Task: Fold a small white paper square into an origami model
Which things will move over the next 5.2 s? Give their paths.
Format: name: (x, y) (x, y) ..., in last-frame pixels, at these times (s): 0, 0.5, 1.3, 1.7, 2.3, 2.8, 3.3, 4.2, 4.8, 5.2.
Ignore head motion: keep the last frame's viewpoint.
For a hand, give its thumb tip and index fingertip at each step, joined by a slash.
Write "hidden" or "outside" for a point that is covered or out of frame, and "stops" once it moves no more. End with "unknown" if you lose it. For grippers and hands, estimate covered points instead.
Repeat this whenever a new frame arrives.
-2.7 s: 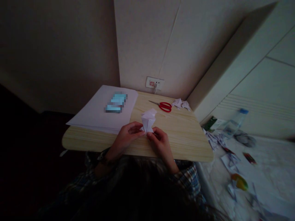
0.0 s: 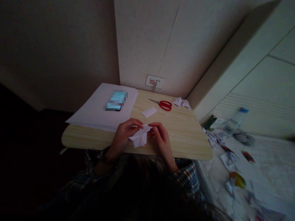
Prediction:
white folded origami paper: (141, 135) (144, 135) (149, 129) (145, 123) (144, 126) (147, 128) (151, 129) (143, 124) stops
left hand: (142, 128)/(142, 129) (144, 128)/(144, 126) (144, 127)/(147, 125) (146, 128)/(142, 129) (146, 127)/(142, 121) (145, 129)/(140, 127) (149, 134)/(148, 133) (144, 126)/(145, 124) (143, 124)/(143, 126) (143, 124)/(139, 124)
right hand: (153, 127)/(149, 126) (151, 128)/(151, 135) (154, 129)/(155, 123) (147, 131)/(148, 134) (150, 131)/(149, 131) (152, 128)/(156, 123) (151, 129)/(154, 130) (147, 133)/(144, 130) (147, 133)/(147, 130) (148, 132)/(148, 130)

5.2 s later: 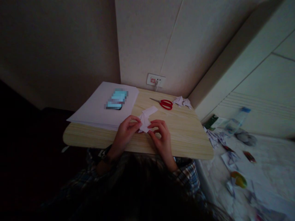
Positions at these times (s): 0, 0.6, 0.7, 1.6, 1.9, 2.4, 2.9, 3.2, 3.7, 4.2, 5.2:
white folded origami paper: (144, 123) (145, 125) (145, 126) (143, 129) (145, 130) stops
left hand: (144, 123)/(140, 123) (145, 127)/(145, 126) (145, 128)/(145, 127) (139, 130)/(141, 131) (140, 133)/(144, 135) (142, 133)/(144, 135) (142, 132)/(145, 135) (144, 134)/(145, 136) stops
right hand: (149, 131)/(149, 129) (150, 128)/(150, 130) (150, 129)/(150, 127) (147, 136)/(144, 133) (146, 138)/(144, 134) (147, 135)/(145, 137) (148, 136)/(146, 137) (150, 135)/(148, 137) (151, 135)/(149, 138) (151, 134)/(151, 137) (151, 134)/(152, 138)

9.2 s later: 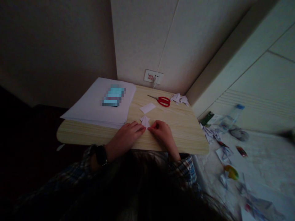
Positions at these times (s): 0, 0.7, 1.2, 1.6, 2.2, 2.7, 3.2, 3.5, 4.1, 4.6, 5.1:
white folded origami paper: (145, 122) (145, 122) (145, 123) (149, 121) (147, 115) (152, 111) (157, 102) (157, 108) (163, 115) (161, 122) (158, 128)
left hand: (140, 134)/(146, 131) (133, 134)/(143, 131) (132, 134)/(142, 130) (138, 127)/(142, 123) (143, 120)/(140, 122) (145, 110)/(146, 118) (149, 103)/(143, 120) (150, 108)/(144, 125) (152, 117)/(148, 118) (151, 118)/(152, 121) (154, 122)/(156, 125)
right hand: (149, 129)/(152, 130) (148, 128)/(151, 130) (151, 125)/(151, 124) (148, 124)/(151, 127) (151, 119)/(150, 122) (156, 116)/(158, 125) (171, 109)/(162, 125) (163, 122)/(163, 122) (165, 119)/(178, 105) (158, 123)/(162, 128) (158, 123)/(160, 130)

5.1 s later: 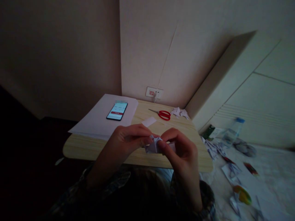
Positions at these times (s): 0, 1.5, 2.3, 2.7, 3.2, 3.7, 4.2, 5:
white folded origami paper: (158, 145) (156, 148) (156, 143) (156, 141) (157, 142) (160, 142) (161, 133) (158, 138)
left hand: (154, 139)/(157, 142) (156, 141)/(153, 145) (155, 142)/(154, 137) (156, 141)/(155, 125) (155, 141)/(154, 126) (155, 142)/(153, 130) (151, 134)/(151, 119) (155, 140)/(154, 137)
right hand: (158, 140)/(160, 147) (156, 142)/(161, 152) (153, 139)/(157, 144) (154, 139)/(155, 141) (156, 137)/(158, 141) (161, 135)/(162, 140) (166, 135)/(170, 132) (163, 138)/(161, 136)

